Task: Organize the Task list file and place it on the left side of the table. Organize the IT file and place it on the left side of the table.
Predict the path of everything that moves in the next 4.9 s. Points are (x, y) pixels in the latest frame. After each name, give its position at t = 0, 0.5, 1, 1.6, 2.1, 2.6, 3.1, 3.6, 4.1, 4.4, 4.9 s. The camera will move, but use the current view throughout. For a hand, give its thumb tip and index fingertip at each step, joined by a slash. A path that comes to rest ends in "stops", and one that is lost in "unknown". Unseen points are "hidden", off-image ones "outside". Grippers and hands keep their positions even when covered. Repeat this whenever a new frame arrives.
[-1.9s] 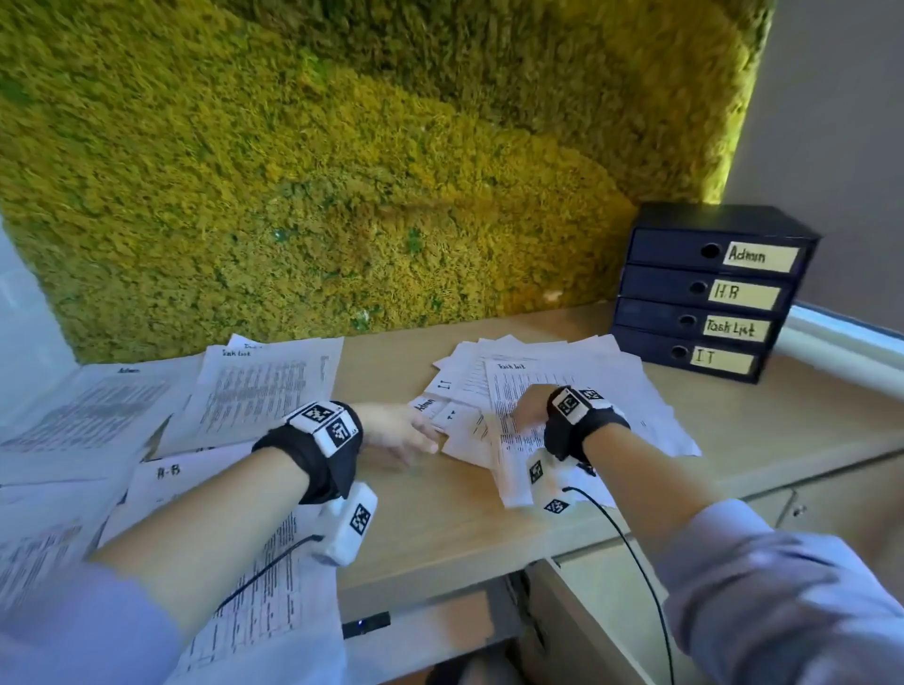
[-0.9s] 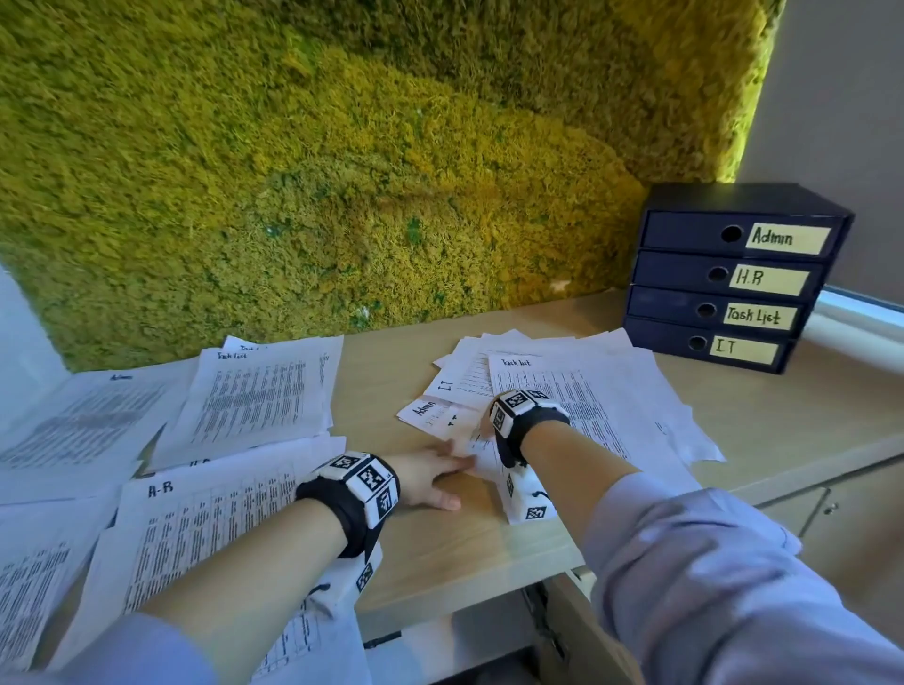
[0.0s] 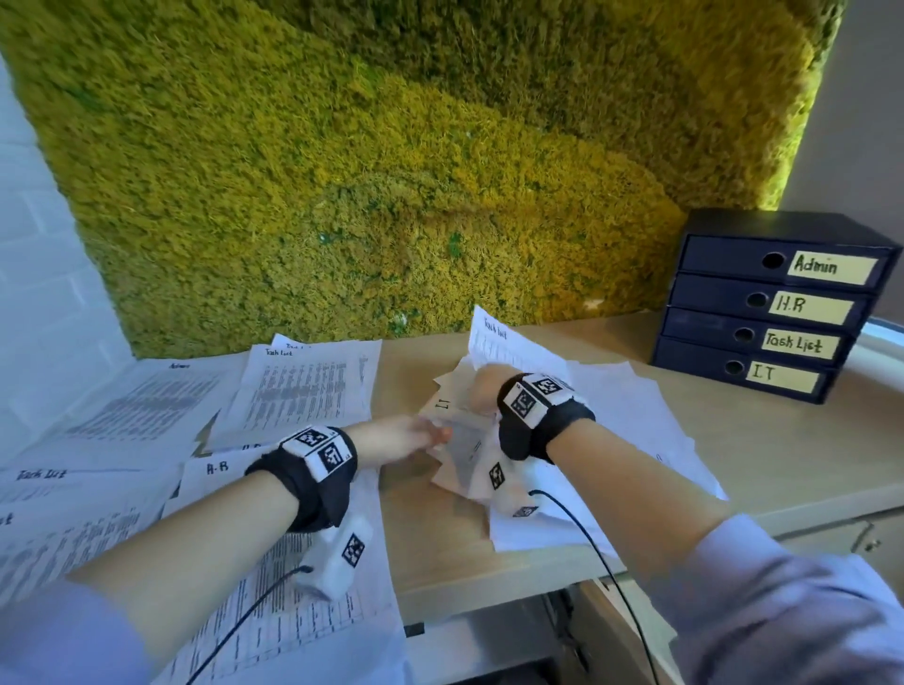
Task list sheet with dense table: (506, 384) (291, 382) (262, 407) (258, 386) (258, 386) (258, 386) hidden hidden hidden hidden hidden
Task list printed sheet: hidden (566, 435) (566, 435) (566, 435) (575, 434) (349, 408) (306, 387) (250, 403) stops
bunch of IT sheets: hidden hidden hidden (484, 391) (484, 391) (498, 387) (510, 383) (369, 389) (316, 399) (330, 397) (306, 326)
left hand: (458, 427)/(445, 446) (292, 381)/(281, 387) (279, 553)/(279, 476) (375, 484)/(385, 455) (414, 501)/(420, 473) (303, 409)/(298, 411) (257, 356)/(228, 383) (342, 398)/(347, 400) (261, 411)/(259, 402) (219, 405)/(242, 412) (94, 413)/(122, 424)
right hand: (482, 408)/(489, 409) (382, 429)/(385, 432) (363, 397)/(361, 394) (484, 456)/(501, 450) (521, 476)/(524, 445) (455, 392)/(469, 392) (542, 423)/(539, 421) (337, 431)/(342, 430) (396, 389)/(403, 394) (406, 380)/(400, 384) (345, 380)/(338, 362)

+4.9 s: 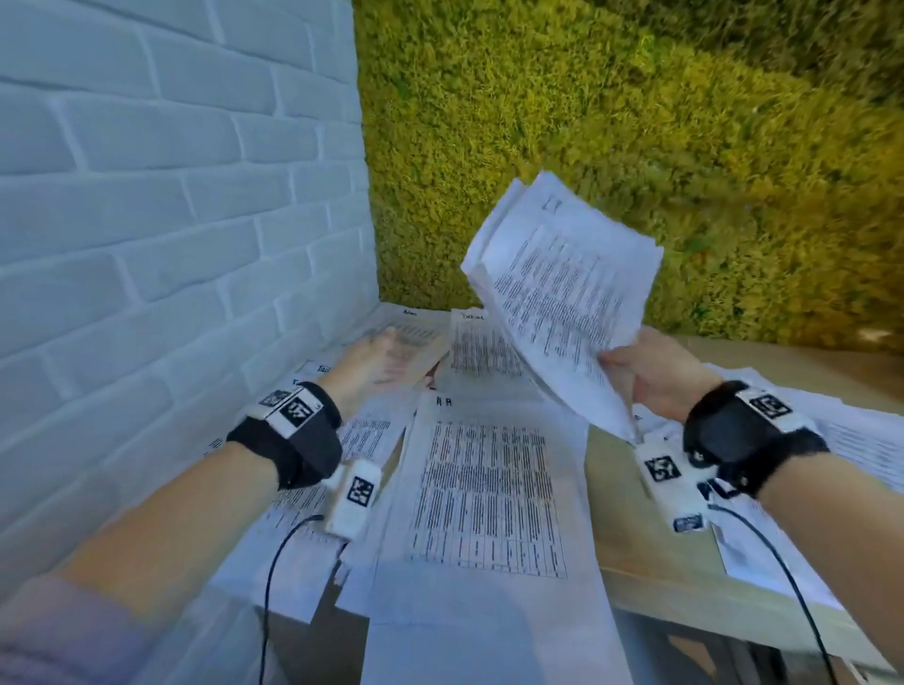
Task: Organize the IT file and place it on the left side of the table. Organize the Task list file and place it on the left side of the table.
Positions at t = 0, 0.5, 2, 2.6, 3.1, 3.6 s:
bunch of IT sheets: (562, 297) (519, 334) (330, 468) (543, 366) (588, 354) (605, 325)
Task list sheet with bold heading: (353, 445) (353, 445) (353, 445) (353, 445) (315, 458) (312, 478)
left hand: (396, 335)/(405, 348) (449, 383)/(459, 399) (261, 474)/(253, 448) (304, 459)/(244, 447) (301, 456)/(254, 436) (368, 416)/(351, 378)
right hand: (591, 355)/(582, 337) (586, 380)/(573, 371) (376, 464)/(376, 461) (519, 385)/(492, 384) (543, 389)/(522, 387) (563, 362)/(547, 359)

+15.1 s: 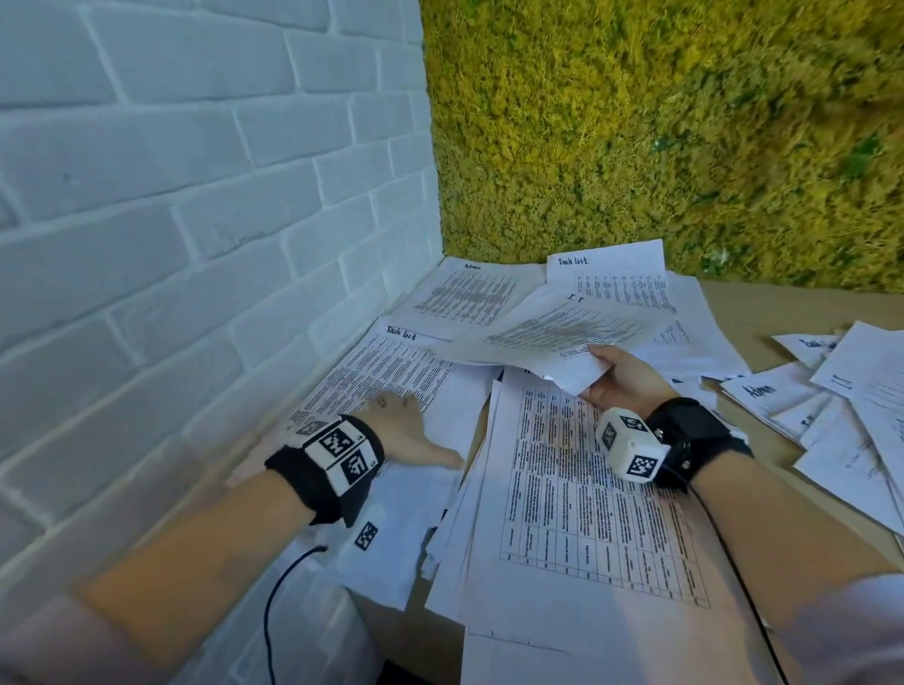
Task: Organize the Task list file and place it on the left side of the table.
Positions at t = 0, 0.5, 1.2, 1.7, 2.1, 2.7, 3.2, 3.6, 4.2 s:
bunch of IT sheets: (565, 333) (564, 330) (560, 329) (571, 330) (593, 317) (590, 314) stops
Task list printed sheet: (370, 403) (400, 390) (401, 263) (404, 373) (374, 304) (365, 306) (381, 389) (368, 338) (356, 335)
left hand: (458, 461)/(410, 392) (388, 375)/(392, 377) (384, 341)/(418, 284) (468, 424)/(446, 415) (337, 323)/(326, 322) (347, 325)/(329, 319) (470, 423)/(463, 418) (351, 330)/(339, 329) (348, 313)/(345, 310)
right hand: (586, 348)/(574, 347) (588, 349)/(573, 348) (591, 344)/(577, 341) (603, 343)/(583, 342) (630, 340)/(614, 331) (630, 340)/(616, 334) (627, 343)/(611, 335) stops

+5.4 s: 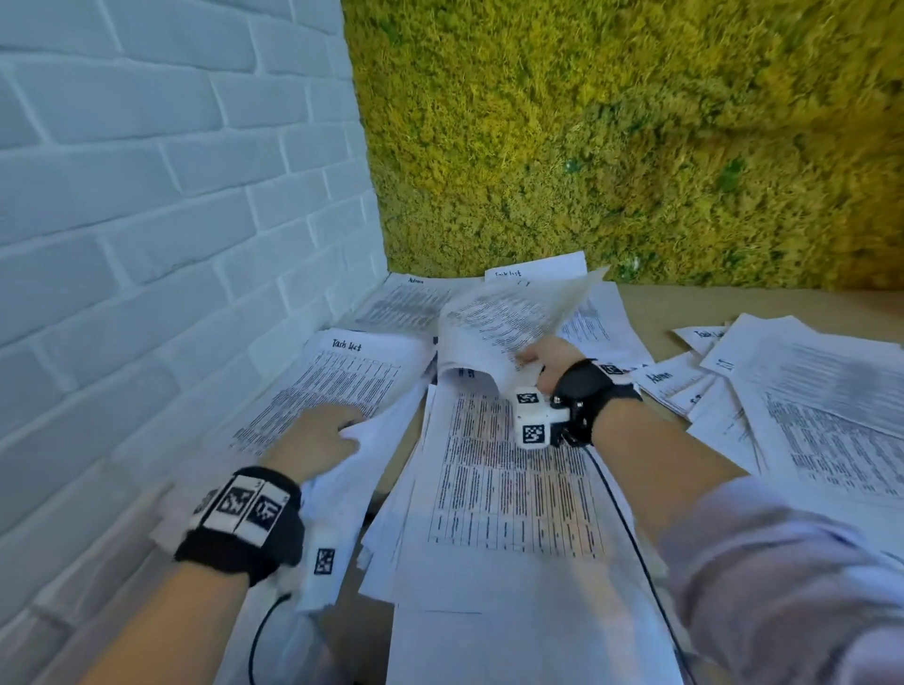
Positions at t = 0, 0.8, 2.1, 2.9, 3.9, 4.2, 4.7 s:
bunch of IT sheets: (508, 322) (706, 425) stops
Task list printed sheet: (318, 403) (360, 334) (471, 295) (471, 295) hidden hidden hidden
Task list printed sheet: (333, 404) (333, 404) (333, 404) (497, 318) (515, 309) (515, 309) hidden
single IT sheet: hidden hidden hidden (301, 431) (266, 312) (359, 383) (322, 419)
Task list printed sheet: hidden hidden hidden hidden (441, 378) (479, 338) (532, 284)
left hand: (351, 441)/(361, 429) (356, 406)/(384, 356) (339, 491)/(356, 445) (381, 511)/(354, 432) (218, 329)/(215, 334) (441, 427)/(428, 423) (375, 502)/(370, 441)
right hand: (524, 356)/(526, 350) (517, 334)/(521, 347) (537, 318)/(536, 321) (502, 369)/(497, 359) (490, 394)/(494, 390) (393, 375)/(388, 408) (577, 301)/(577, 301)

